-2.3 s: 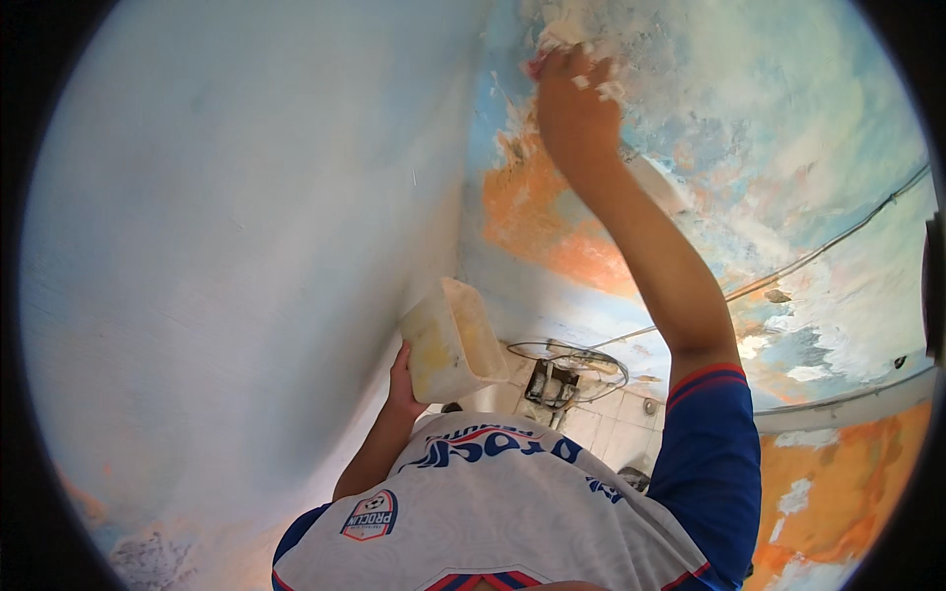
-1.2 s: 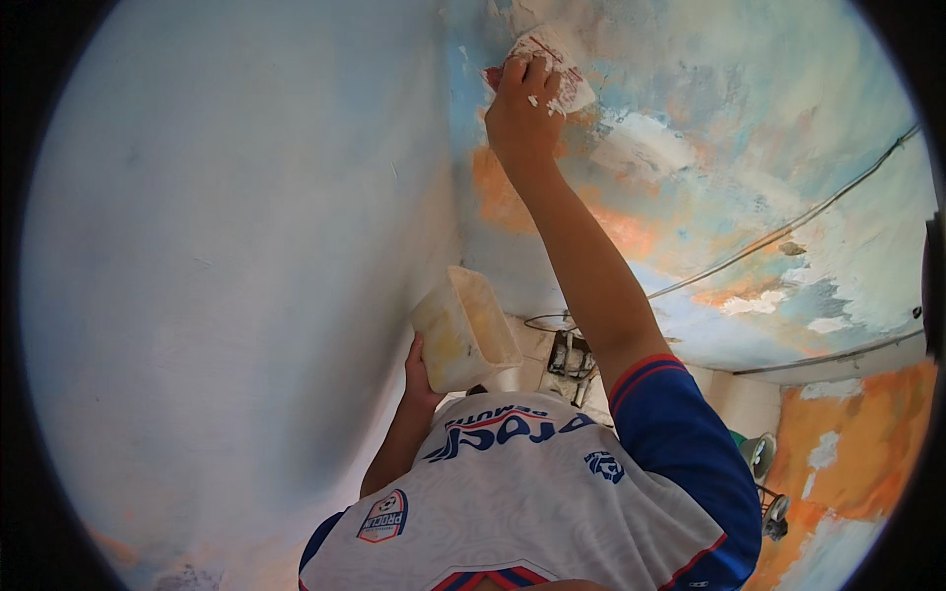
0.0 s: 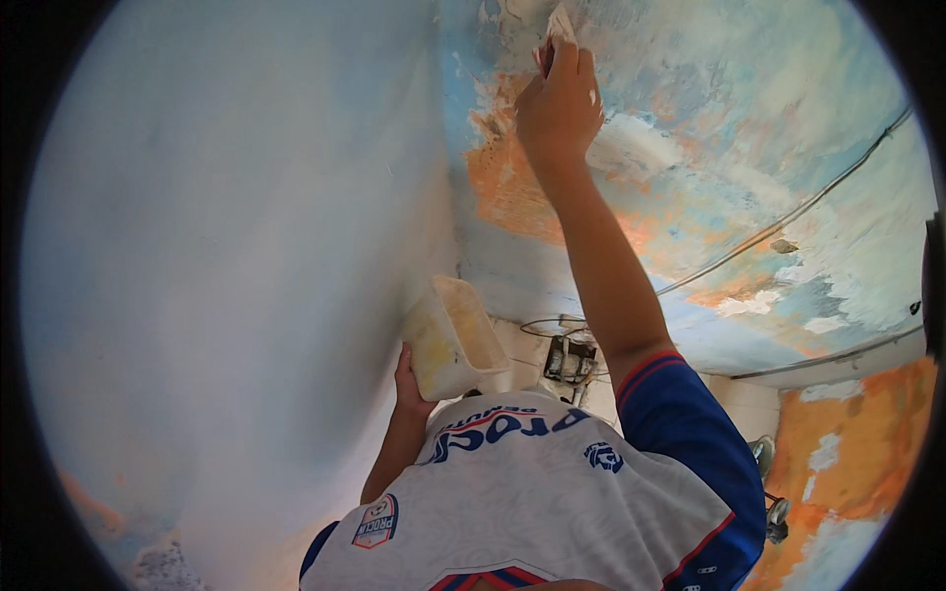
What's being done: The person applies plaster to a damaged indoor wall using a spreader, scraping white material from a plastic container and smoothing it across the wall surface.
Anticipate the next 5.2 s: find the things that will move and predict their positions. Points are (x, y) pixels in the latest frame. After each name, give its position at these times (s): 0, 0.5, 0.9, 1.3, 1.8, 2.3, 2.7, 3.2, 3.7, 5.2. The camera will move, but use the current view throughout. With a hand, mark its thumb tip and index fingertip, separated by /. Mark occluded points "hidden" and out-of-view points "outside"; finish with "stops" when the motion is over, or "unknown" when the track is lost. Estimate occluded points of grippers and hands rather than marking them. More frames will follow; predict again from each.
white plastic container: (452, 338) (454, 337) (452, 339) (450, 340) (452, 340) (522, 311) (616, 355) (650, 375) (658, 383) (651, 364)
red plaster-covered spreader: (556, 44) (554, 63) (527, 55) (519, 82) (510, 206) (622, 280) (699, 346) (723, 392) (769, 351) (739, 413)
left hand: (409, 343)/(433, 328) (410, 341)/(434, 328) (408, 344)/(432, 329) (406, 344)/(431, 330) (410, 350)/(433, 336) (466, 325)/(498, 308) (560, 360)/(589, 343) (603, 382)/(627, 362) (613, 389)/(634, 368) (617, 371)/(639, 355)
right hand: (523, 81)/(530, 62) (521, 91)/(518, 80) (503, 70)/(508, 55) (492, 108)/(491, 96) (518, 211)/(516, 193) (639, 307)/(631, 291) (706, 374)/(704, 358) (727, 412)/(733, 403) (776, 364)/(780, 354) (751, 419)/(759, 418)

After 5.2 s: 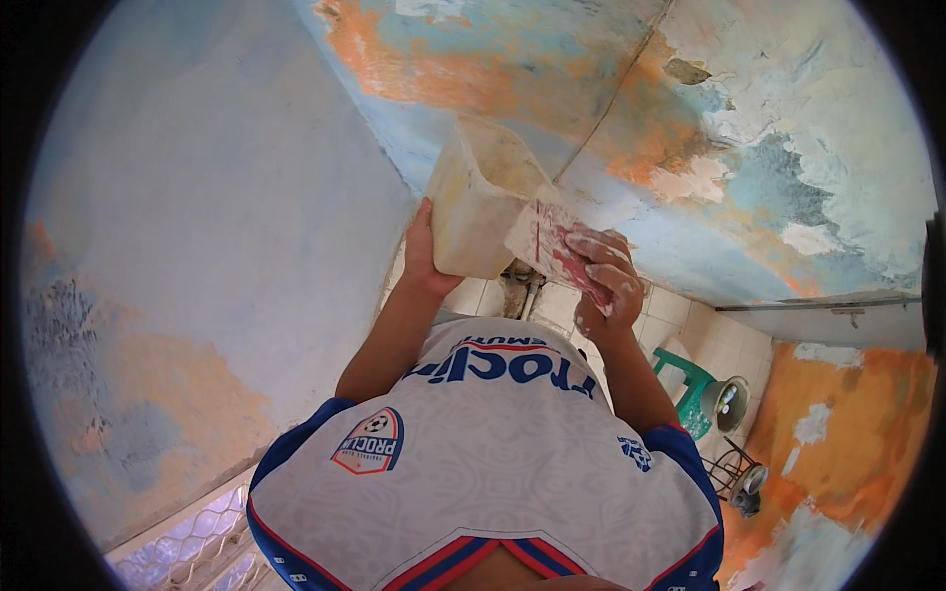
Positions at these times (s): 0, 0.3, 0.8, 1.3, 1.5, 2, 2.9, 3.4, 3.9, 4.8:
white plastic container: (485, 199) (493, 205) (494, 214) (499, 213) (502, 216) (480, 193) (442, 191) (387, 160) (381, 132) (412, 114)
red plaster-covered spreader: (557, 245) (623, 170) (606, 167) (610, 188) (611, 198) (591, 235) (563, 236) (500, 212) (471, 202) (500, 179)
left hand: (430, 199)/(470, 189) (430, 197)/(466, 188) (438, 184)/(469, 179) (442, 182)/(471, 175) (445, 184)/(474, 180) (418, 173)/(449, 167) (374, 188)/(384, 160) (325, 162)/(341, 133) (317, 133)/(348, 116) (350, 123)/(385, 108)
right hand: (591, 263)/(601, 262) (646, 193)/(653, 174) (622, 154)/(602, 113) (620, 167)/(598, 128) (621, 176)/(599, 140) (601, 216)/(574, 183) (567, 213)/(548, 182) (503, 188)/(491, 162) (480, 180)/(477, 155) (522, 168)/(548, 150)

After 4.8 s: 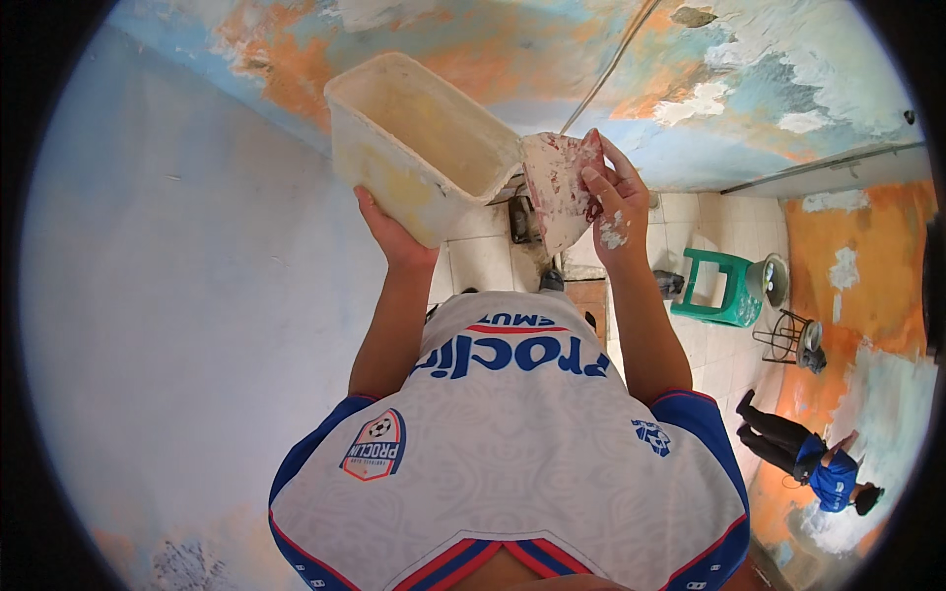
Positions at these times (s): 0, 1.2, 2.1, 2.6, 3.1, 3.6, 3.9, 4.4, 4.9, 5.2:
white plastic container: (421, 145) (499, 222) (369, 239) (340, 266) (330, 274) (329, 277) (336, 278) (334, 289) stops
red plaster-covered spreader: (562, 186) (682, 127) (448, 65) (417, 50) hidden hidden hidden hidden hidden (208, 7)
left hand: (356, 186)/(381, 149) (483, 259)/(475, 238) (335, 283)/(354, 253) (305, 299)/(327, 262) (301, 304)/(318, 269) (301, 309)/(319, 273) (310, 309)/(327, 276) (310, 316)/(326, 284) (315, 312)/(333, 281) (312, 319)/(329, 289)
right hand: (588, 170)/(595, 138) (702, 137)/(690, 120) (455, 70)/(464, 52) (430, 58)/(438, 32) unknown

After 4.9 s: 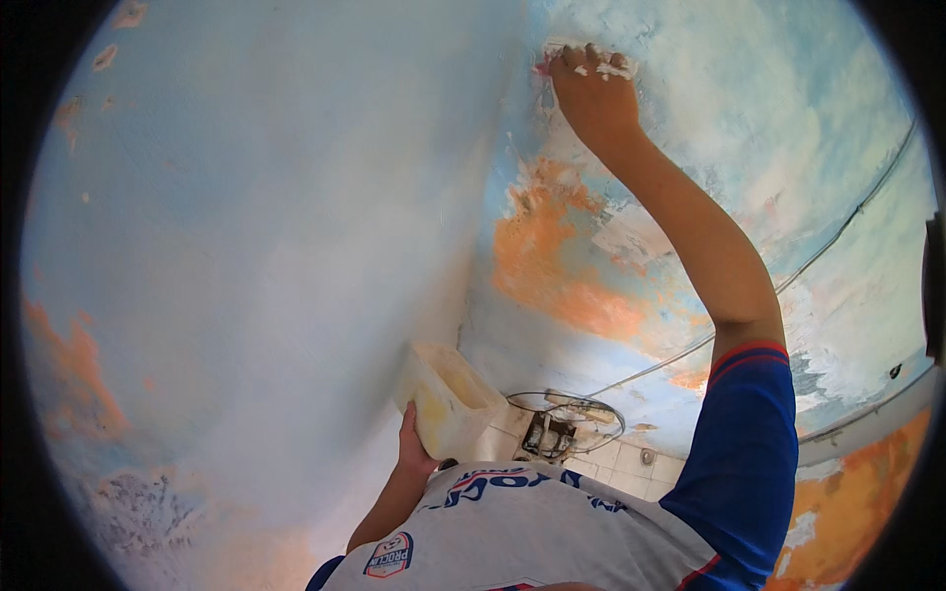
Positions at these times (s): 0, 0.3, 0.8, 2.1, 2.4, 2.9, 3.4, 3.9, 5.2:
white plastic container: (448, 400) (441, 401) hidden (434, 413) (433, 415) (434, 417) (436, 420) (436, 423) (451, 423)
red plaster-covered spreader: (587, 62) (558, 139) (561, 89) (574, 67) outside (548, 119) (544, 129) (513, 125) (549, 201)
right hand: (558, 103)/(549, 83) (546, 153)/(540, 131) (541, 113)/(539, 92) (556, 97)/(551, 74) (561, 23)/(558, 9) (533, 134)/(537, 112) (524, 148)/(530, 129) (500, 143)/(507, 129) (514, 216)/(523, 202)

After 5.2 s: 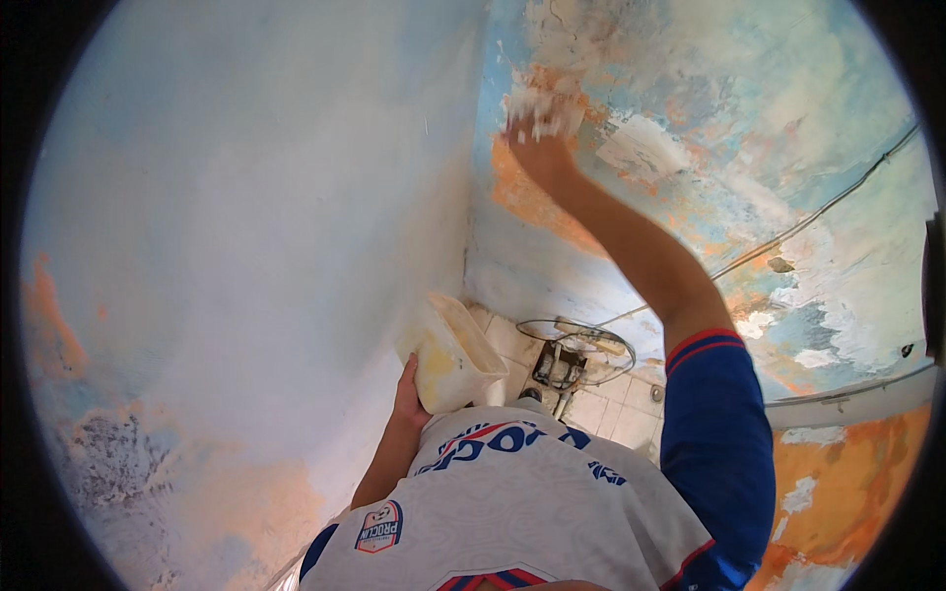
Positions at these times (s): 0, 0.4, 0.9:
white plastic container: (449, 352) (447, 347) (462, 323)
red plaster-covered spreader: (541, 114) (544, 65) (580, 282)
left hand: (415, 354)/(441, 347) (410, 347)/(437, 339) (409, 326)/(437, 315)
right hand: (505, 130)/(514, 115) (517, 77)/(527, 57) (589, 283)/(588, 276)

